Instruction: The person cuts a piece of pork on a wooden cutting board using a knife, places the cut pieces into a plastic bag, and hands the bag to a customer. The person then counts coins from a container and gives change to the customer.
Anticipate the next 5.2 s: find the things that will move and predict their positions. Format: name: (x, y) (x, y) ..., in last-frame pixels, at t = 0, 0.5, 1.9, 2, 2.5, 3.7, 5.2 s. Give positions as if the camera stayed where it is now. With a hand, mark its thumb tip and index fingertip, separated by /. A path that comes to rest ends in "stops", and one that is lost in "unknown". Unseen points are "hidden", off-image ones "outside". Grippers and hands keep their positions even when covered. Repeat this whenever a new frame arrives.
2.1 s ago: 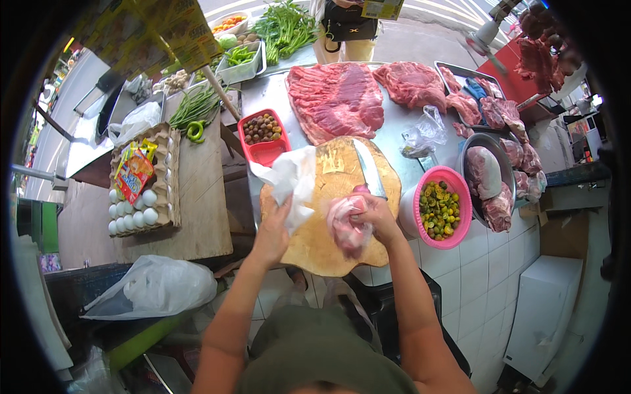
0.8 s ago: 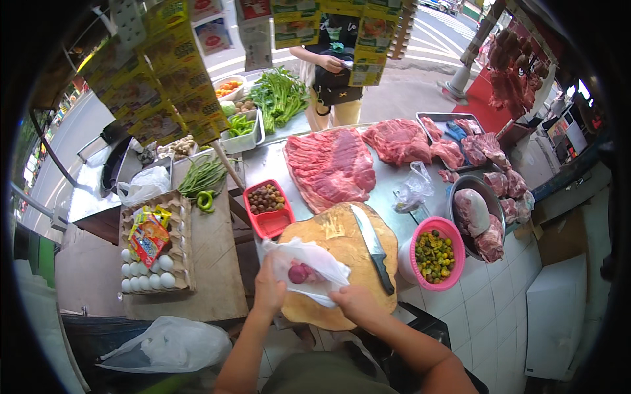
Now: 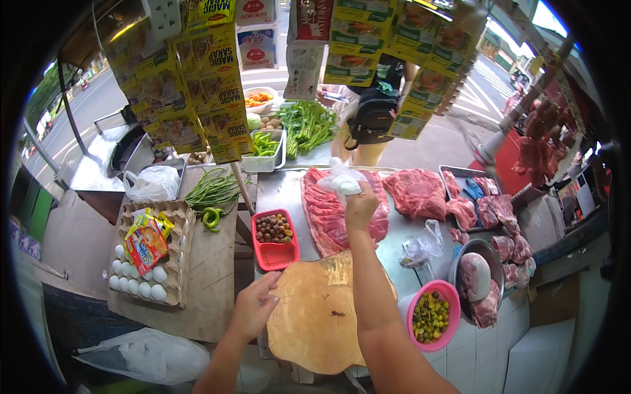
purple banknotes: (331, 96) (317, 132) outside outside hidden hidden hidden
left hand: (278, 298)/(278, 273) (304, 129)/(295, 147) outside outside outside unknown
right hand: (353, 184)/(352, 183) (351, 189)/(351, 187) outside/(192, 393) outside outside outside outside

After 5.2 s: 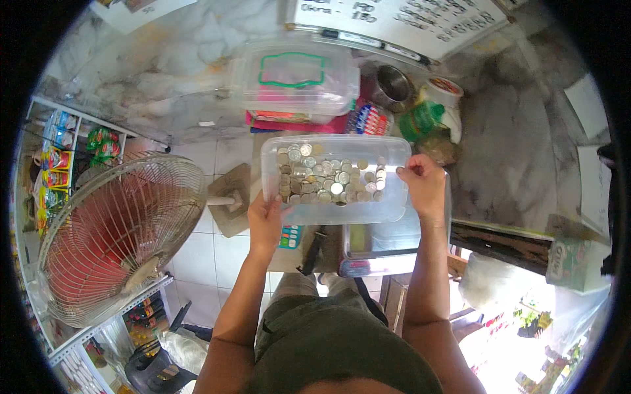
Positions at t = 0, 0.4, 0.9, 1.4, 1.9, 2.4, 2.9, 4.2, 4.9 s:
clear plastic coin tub: (335, 179) (391, 214) (396, 220) (402, 222) stops
handful of coins: hidden hidden hidden (403, 245) (377, 275) (372, 276) (371, 270) (364, 267) (376, 271)
left hand: (278, 196)/(277, 179) (338, 220)/(337, 204) (346, 227)/(345, 216) (385, 260)/(396, 266) (386, 260)/(402, 258) (374, 259)/(391, 259) (371, 256)/(387, 255) (362, 256)/(375, 255) (377, 264)/(390, 258)
right hand: (399, 171)/(406, 168) (437, 215)/(440, 214) (421, 229)/(420, 227) (410, 246)/(408, 244) (393, 234)/(395, 227) (391, 240)/(392, 236) (399, 250)/(396, 249) (379, 208)/(378, 205) (415, 208)/(416, 202)

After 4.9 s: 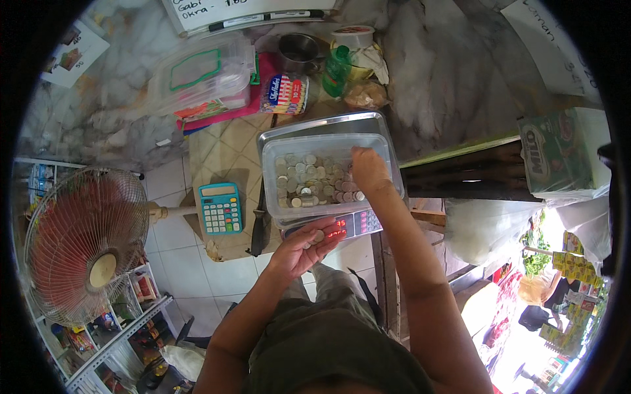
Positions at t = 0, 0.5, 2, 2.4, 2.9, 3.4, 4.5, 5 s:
left hand: (313, 228)/(332, 220) (319, 217)/(337, 214) (312, 219)/(327, 217) (308, 217)/(323, 216) (307, 218)/(318, 217) (310, 233)/(318, 233) (312, 249)/(320, 245) (310, 241)/(319, 241)
right hand: (358, 162)/(357, 156) (346, 198)/(348, 197) (311, 159)/(324, 158) (315, 159)/(323, 160) (319, 232)/(323, 227) (308, 199)/(291, 195) (284, 203)/(283, 195) (284, 197)/(303, 173)

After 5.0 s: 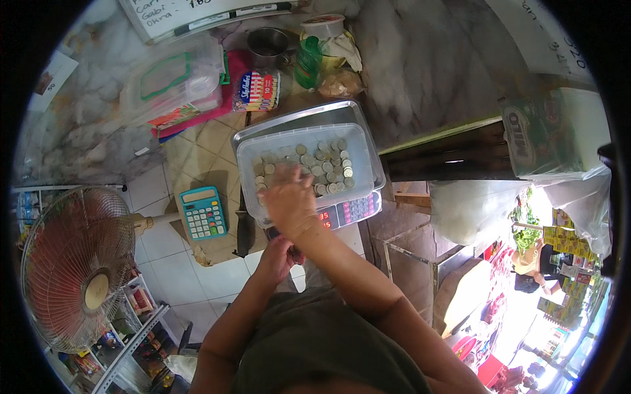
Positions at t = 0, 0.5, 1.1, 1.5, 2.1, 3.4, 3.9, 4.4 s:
handful of coins: hidden hidden hidden hidden (306, 248) (316, 235) (332, 210) (406, 224)
left hand: (295, 236)/(304, 236) (299, 242)/(308, 240) (301, 238)/(313, 240) (304, 239)/(315, 241) (306, 248)/(317, 243) (310, 224)/(330, 218) (309, 190)/(342, 191) (407, 226)/(417, 213)
right hand: (264, 195)/(281, 169) (333, 156)/(334, 141) (322, 163)/(317, 156) (334, 177)/(330, 175) (344, 178)/(345, 179) (346, 178)/(346, 182) (349, 203)/(342, 197) (433, 222)/(431, 215)

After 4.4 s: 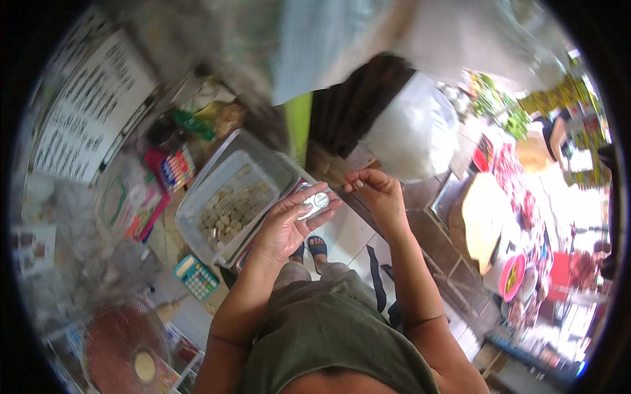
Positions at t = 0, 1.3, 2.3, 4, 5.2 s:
left hand: (309, 207)/(325, 186) (527, 155)/(526, 155) (542, 152)/(544, 150) (498, 206)/(504, 201) (221, 232)/(217, 226)
right hand: (353, 183)/(346, 178) (477, 228)/(481, 222) (474, 236)/(480, 231) (476, 235)/(481, 230) (264, 178)/(274, 157)

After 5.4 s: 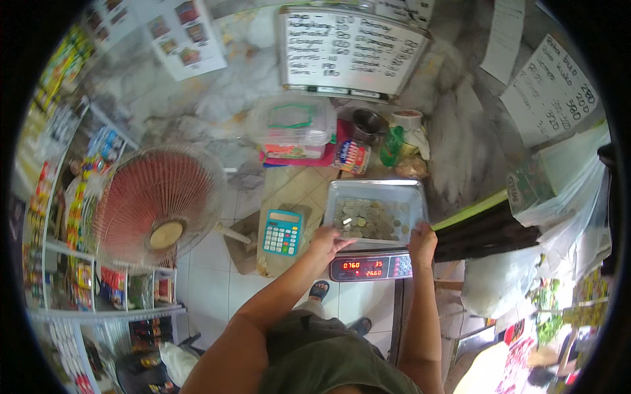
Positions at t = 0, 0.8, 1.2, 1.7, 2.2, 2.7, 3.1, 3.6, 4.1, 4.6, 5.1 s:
clear plastic coin tub: (375, 214) (279, 223) hidden hidden hidden hidden hidden hidden hidden hidden hidden
left hand: (339, 232)/(340, 221) (257, 205)/(253, 203) (302, 227)/(298, 217) (402, 266)/(400, 246) (476, 344)/(487, 344) (464, 379)/(474, 379) (463, 371)/(474, 367) stops
right hand: (413, 232)/(415, 224) (380, 288)/(386, 282) (388, 363)/(392, 357) outside outside outside outside outside outside outside outside

